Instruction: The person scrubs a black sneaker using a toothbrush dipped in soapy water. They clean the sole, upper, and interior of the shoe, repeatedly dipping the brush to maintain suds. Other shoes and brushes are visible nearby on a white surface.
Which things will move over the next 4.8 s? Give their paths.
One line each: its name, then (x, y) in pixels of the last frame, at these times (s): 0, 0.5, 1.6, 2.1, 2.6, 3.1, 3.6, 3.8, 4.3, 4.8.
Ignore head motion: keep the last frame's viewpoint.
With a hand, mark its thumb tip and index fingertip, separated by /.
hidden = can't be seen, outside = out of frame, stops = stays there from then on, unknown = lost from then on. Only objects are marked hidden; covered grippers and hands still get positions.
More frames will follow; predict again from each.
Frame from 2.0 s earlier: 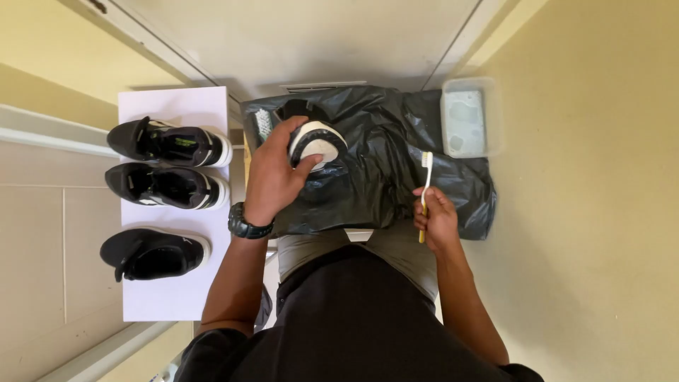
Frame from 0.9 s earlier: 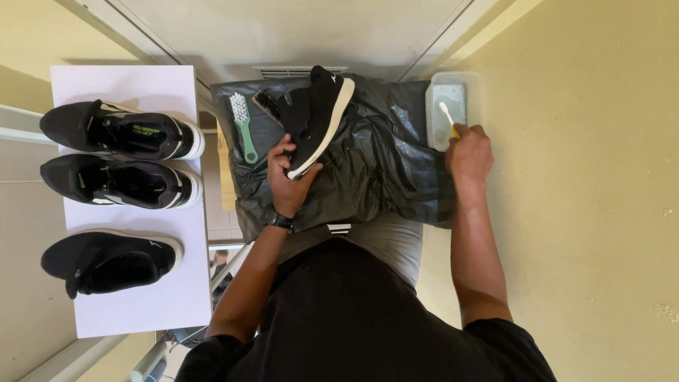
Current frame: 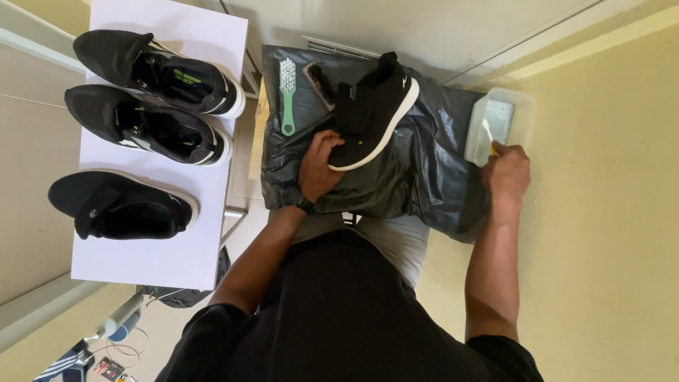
yellow and white toothbrush: (493, 147) (493, 150) (493, 178) (506, 131) (499, 164) (501, 133) (498, 165) (492, 153) (507, 133) (510, 167)
right hand: (496, 157)/(496, 146) (494, 158)/(494, 147) (492, 190)/(495, 177) (506, 144)/(505, 134) (506, 168)/(498, 173) (505, 142)/(501, 134) (503, 171)/(497, 169) (496, 163)/(491, 157) (507, 146)/(507, 140) (520, 177)/(514, 182)

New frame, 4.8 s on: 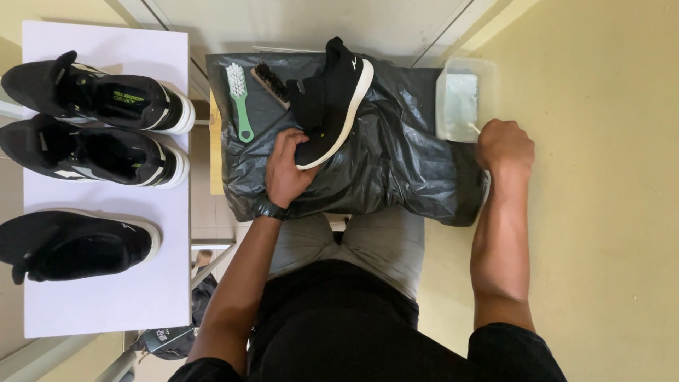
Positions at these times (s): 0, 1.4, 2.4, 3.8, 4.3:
black sneaker with white sole: (332, 104) (330, 106) (332, 105) (351, 121) (353, 119)
yellow and white toothbrush: (483, 134) (474, 139) (483, 104) (469, 127) (476, 109)
left hand: (318, 159)/(307, 138) (317, 159)/(307, 138) (319, 160)/(309, 138) (315, 165)/(340, 154) (313, 162)/(342, 154)
right hand: (495, 141)/(492, 149) (472, 153)/(471, 115) (480, 106)/(479, 100) (472, 123)/(466, 126) (479, 111)/(471, 103)

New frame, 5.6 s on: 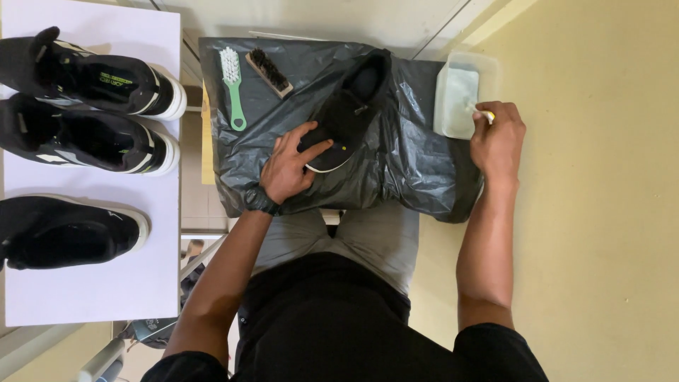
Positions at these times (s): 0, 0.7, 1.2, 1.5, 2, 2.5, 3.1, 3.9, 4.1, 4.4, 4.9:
yellow and white toothbrush: (480, 111) (473, 91) (473, 113) (486, 119) (474, 93) (472, 123) (490, 121) (469, 123) (478, 135) (490, 123) (466, 100)
right hand: (480, 111)/(479, 107) (472, 94)/(471, 83) (476, 111)/(471, 107) (492, 113)/(487, 113) (472, 94)/(469, 88) (479, 119)/(472, 120) (493, 112)/(494, 118) (475, 121)/(467, 119) (487, 129)/(478, 132) (496, 120)/(491, 122) (467, 108)/(461, 102)

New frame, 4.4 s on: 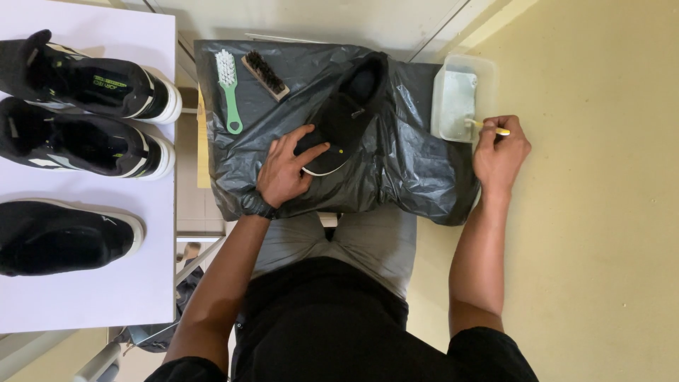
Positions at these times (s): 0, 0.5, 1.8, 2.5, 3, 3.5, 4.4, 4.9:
yellow and white toothbrush: (487, 126) (463, 103) (466, 101) (485, 133) (473, 102) (467, 133) (466, 101) (471, 141)
right hand: (493, 124)/(489, 125) (465, 112)/(459, 106) (471, 106)/(463, 101) (489, 124)/(485, 130) (474, 103)/(468, 96) (481, 122)/(473, 121) (472, 103)/(462, 99) (489, 121)/(465, 134)

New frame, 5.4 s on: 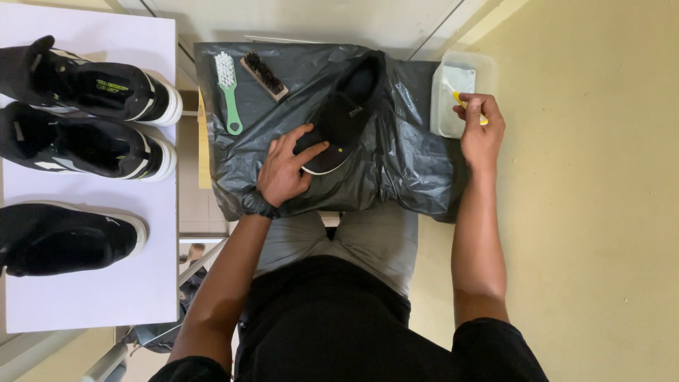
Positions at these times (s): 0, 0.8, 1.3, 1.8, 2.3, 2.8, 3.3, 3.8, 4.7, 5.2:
yellow and white toothbrush: (465, 104) (467, 130) (463, 96) (476, 123) (461, 115) (471, 109) (469, 148) (454, 148) (462, 152) (449, 160)
right hand: (479, 99)/(462, 97) (494, 108)/(462, 126) (475, 94)/(461, 91) (479, 111)/(470, 123) (474, 105)/(454, 109) (476, 108)/(465, 105) (459, 180)/(459, 159) (451, 184)/(450, 159) (456, 171)/(471, 164) (448, 172)/(463, 165)

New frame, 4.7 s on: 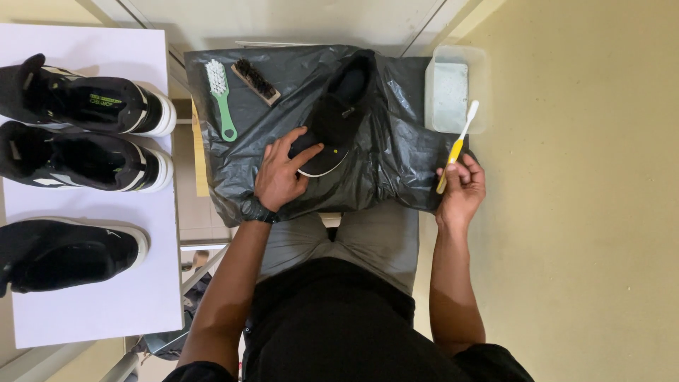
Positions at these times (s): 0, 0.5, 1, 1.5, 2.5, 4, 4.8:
black sneaker with white sole: (335, 112) (336, 113) (339, 114) (319, 91) (318, 87) (322, 112) (321, 117)
yellow and white toothbrush: (457, 147) (445, 156) (444, 160) (446, 159) (457, 156) (383, 162) (352, 153)
left hand: (303, 166)/(323, 147) (303, 167)/(323, 147) (314, 170)/(324, 151) (289, 148)/(280, 125) (295, 145)/(289, 123) (288, 160)/(286, 140) (289, 162)/(288, 147)
right hand: (452, 166)/(467, 159) (444, 168)/(459, 160) (445, 170)/(460, 162) (445, 169)/(459, 161) (449, 169)/(464, 157) (385, 177)/(394, 157) (357, 164)/(351, 152)

